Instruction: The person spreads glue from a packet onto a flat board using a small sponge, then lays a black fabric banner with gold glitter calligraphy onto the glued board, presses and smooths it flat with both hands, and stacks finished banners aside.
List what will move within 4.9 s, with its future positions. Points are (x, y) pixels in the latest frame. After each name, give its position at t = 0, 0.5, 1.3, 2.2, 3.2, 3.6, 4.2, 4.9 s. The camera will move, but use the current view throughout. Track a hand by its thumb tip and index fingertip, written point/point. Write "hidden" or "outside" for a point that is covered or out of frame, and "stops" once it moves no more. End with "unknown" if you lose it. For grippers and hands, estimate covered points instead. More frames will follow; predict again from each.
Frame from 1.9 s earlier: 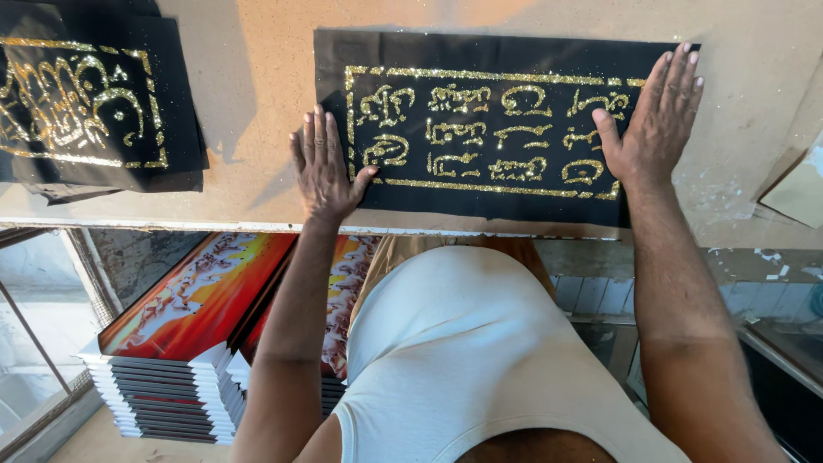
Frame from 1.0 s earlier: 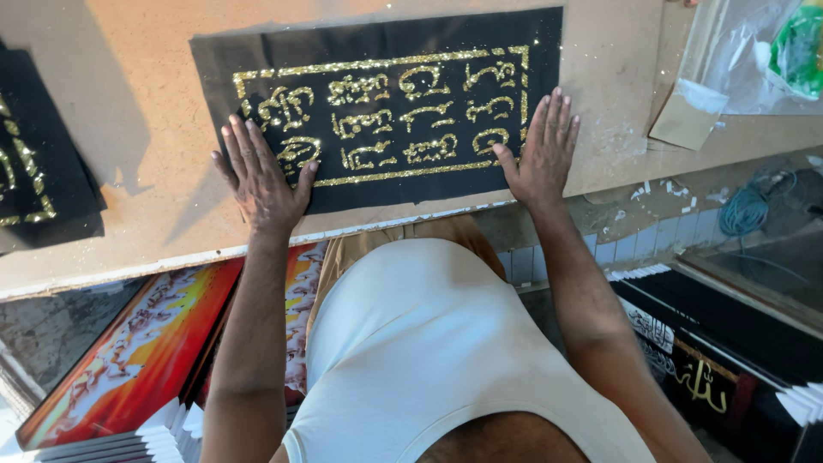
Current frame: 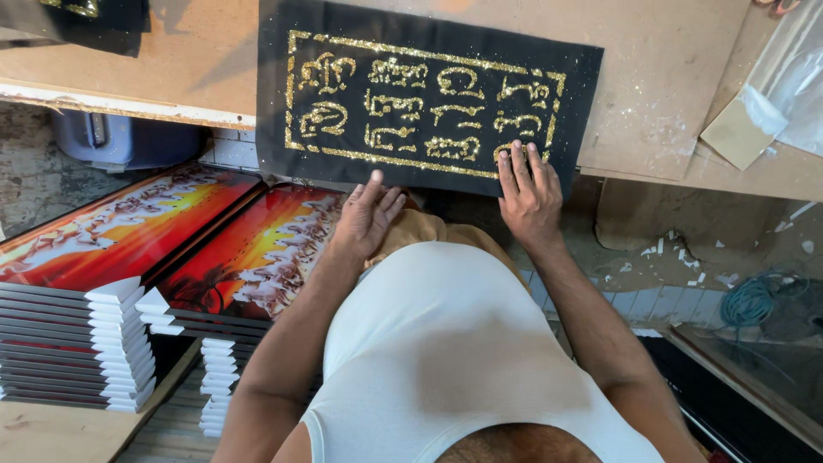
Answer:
black banner with four rows of gold glitter script: (424, 105) outside outside outside stops
small tan glue spreader card: (743, 127) (743, 127) (743, 127) (743, 127) (814, 124) outside outside outside
left hand: (376, 174)/(379, 177) (251, 51)/(242, 53) outside outside (528, 105)/(524, 40) (555, 99)/(546, 30) (598, 74)/(568, 4) outside
right hand: (509, 183)/(503, 153) (488, 95)/(523, 55) (391, 62)/(463, 36) (432, 61)/(486, 46) (799, 133)/(809, 133) (819, 69)/outside outside outside

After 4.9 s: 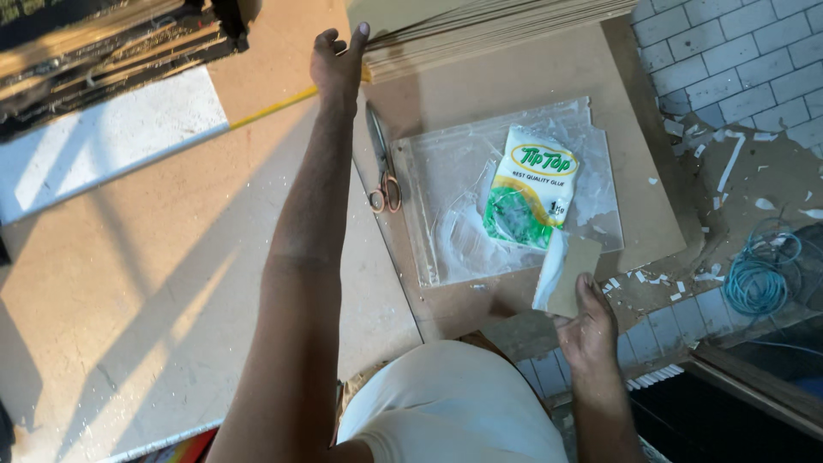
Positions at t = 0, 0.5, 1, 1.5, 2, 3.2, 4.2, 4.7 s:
small tan glue spreader card: (567, 274) (607, 284) (553, 253) (408, 360) (241, 457) outside outside (172, 424)
flat rectangular tan board: (418, 10) outside (301, 189) (229, 352) (278, 333) (275, 345) (225, 332) (216, 333)
left hand: (372, 17)/(335, 21) (324, 48)/(318, 61) unknown
right hand: (587, 280)/(576, 262) (624, 296)/(614, 279) (557, 272)/(568, 243) (445, 358)/(452, 331) (306, 429)/(306, 415) (275, 450)/(276, 433) (281, 454)/(272, 442) (241, 393)/(243, 387)

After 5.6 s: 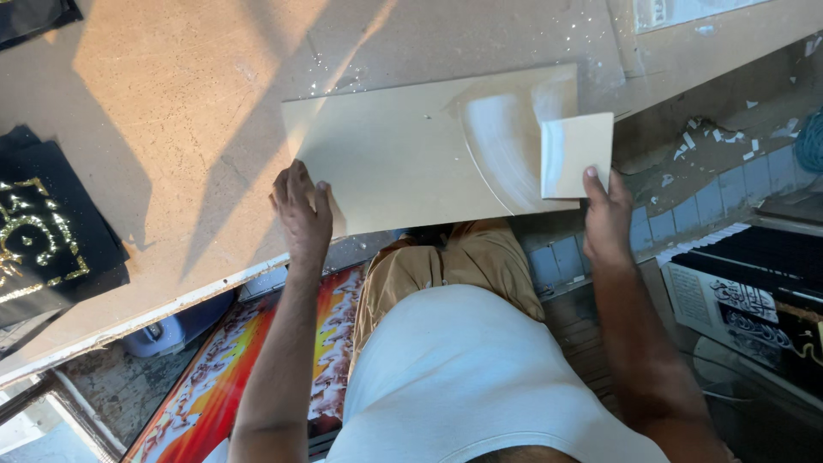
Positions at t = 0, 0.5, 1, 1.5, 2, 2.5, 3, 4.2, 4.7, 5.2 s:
small tan glue spreader card: (576, 156) (532, 85) (565, 89) (450, 136) (373, 230) (431, 229) (512, 168) (391, 171) (548, 186) (580, 96)
flat rectangular tan board: (435, 152) (433, 132) (445, 122) (458, 122) (460, 112) (457, 116) (399, 114) (397, 104) (428, 113) (440, 110)
left hand: (323, 184)/(297, 163) (322, 216)/(294, 172) (345, 211)/(305, 157) (353, 204)/(312, 150) (356, 203)/(317, 148) (355, 198)/(315, 151) (385, 218)/(373, 231) (340, 174)/(343, 149) (412, 216)/(416, 185) (387, 231)/(319, 192)
right hand: (592, 169)/(586, 161) (555, 121)/(549, 103) (570, 123)/(568, 108) (478, 170)/(473, 157) (398, 243)/(392, 236) (441, 245)/(434, 236) (520, 190)/(518, 176) (416, 180)/(412, 172) (563, 200)/(559, 191) (601, 113)/(594, 101)

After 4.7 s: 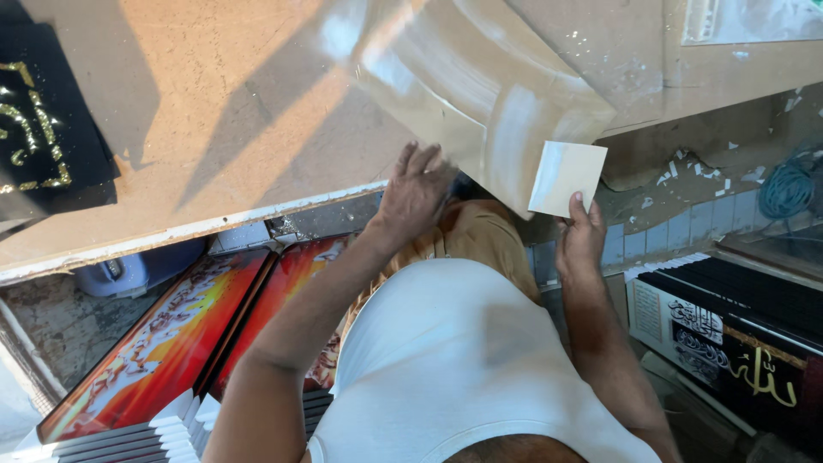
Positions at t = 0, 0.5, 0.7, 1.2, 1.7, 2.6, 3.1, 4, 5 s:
black banner with flowing gold glitter calligraphy: (32, 126) (32, 126) (32, 126) (32, 126) (32, 126) (32, 126) (32, 126) outside (368, 123)
small tan glue spreader card: (567, 179) (615, 94) (558, 96) (504, 146) (473, 134) (711, 41) hidden hidden (690, 43)
flat rectangular tan board: (465, 84) (482, 82) (470, 77) (471, 78) (474, 78) (436, 85) (436, 85) (436, 85) hidden
left hand: (430, 185)/(441, 154) (405, 195)/(348, 140) (398, 194)/(353, 149) (395, 189)/(351, 147) (397, 189)/(352, 149) (308, 176)/(263, 155) (140, 177)/(113, 173) (43, 185)/(21, 200) (246, 178)/(210, 176)
right hand: (580, 194)/(576, 185) (638, 114)/(632, 102) (581, 129)/(578, 111) (547, 151)/(545, 144) (501, 161)/(493, 154) (714, 50)/(688, 53) (628, 102)/(606, 104) (270, 116)/(275, 110) (489, 115)/(494, 107)

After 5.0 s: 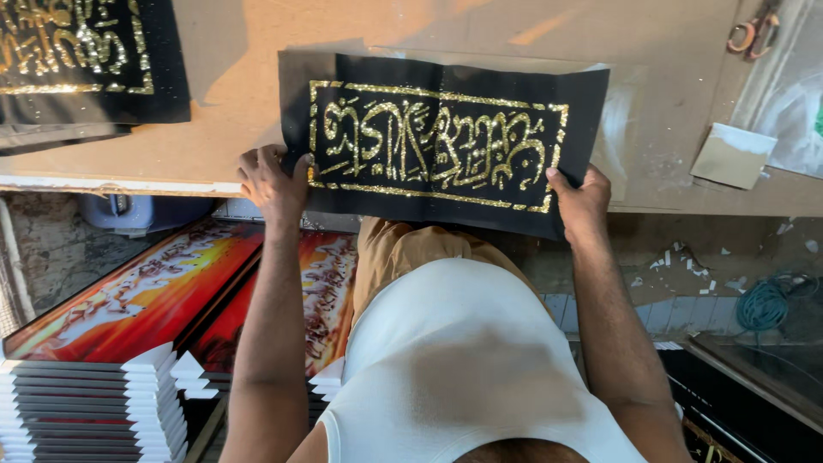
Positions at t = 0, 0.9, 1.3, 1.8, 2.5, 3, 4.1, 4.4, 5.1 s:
black banner with flowing gold glitter calligraphy: (437, 144) (503, 136) (506, 140) (531, 152) (509, 177) (510, 177) (558, 119) (601, 67) (591, 66)
left hand: (307, 160)/(275, 149) (362, 155)/(350, 160) (364, 159)/(356, 158) (371, 174)/(370, 166) (379, 234)/(359, 218) (378, 231)/(361, 214) (352, 33)/(323, 15) outside outside
right hand: (548, 169)/(554, 163) (633, 146)/(644, 147) (637, 150)/(633, 157) (682, 169)/(660, 160) (609, 236)/(648, 218) (614, 240)/(649, 213) (714, 157)/(718, 132) outside outside

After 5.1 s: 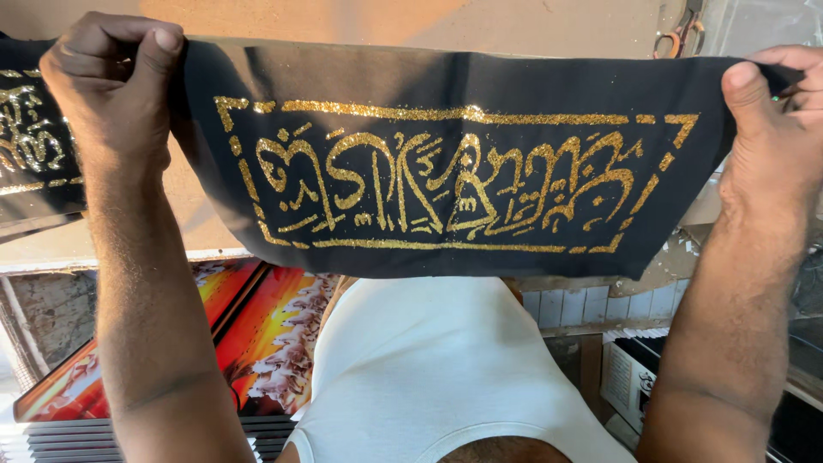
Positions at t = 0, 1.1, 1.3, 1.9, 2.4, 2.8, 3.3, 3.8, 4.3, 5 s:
black banner with flowing gold glitter calligraphy: (444, 177) (454, 177) (452, 178) (444, 178) (416, 214) (390, 195) (362, 179) (299, 159) (341, 177) (379, 174)
left hand: (168, 41)/(163, 40) (156, 46)/(157, 58) (157, 37)/(159, 52) (168, 64)/(174, 57) (160, 136)/(155, 122) (154, 170)/(139, 154) (87, 154)/(77, 135) (31, 127)/(44, 105) (85, 148)/(93, 154) (164, 138)/(191, 128)
right hand: (729, 79)/(760, 71) (769, 84)/(778, 82) (764, 88)/(766, 88) (735, 78)/(743, 83) (661, 194)/(672, 183) (624, 197)/(645, 188) (623, 162)/(626, 135) (563, 130)/(558, 119) (602, 142)/(577, 134) (568, 132)/(553, 123)

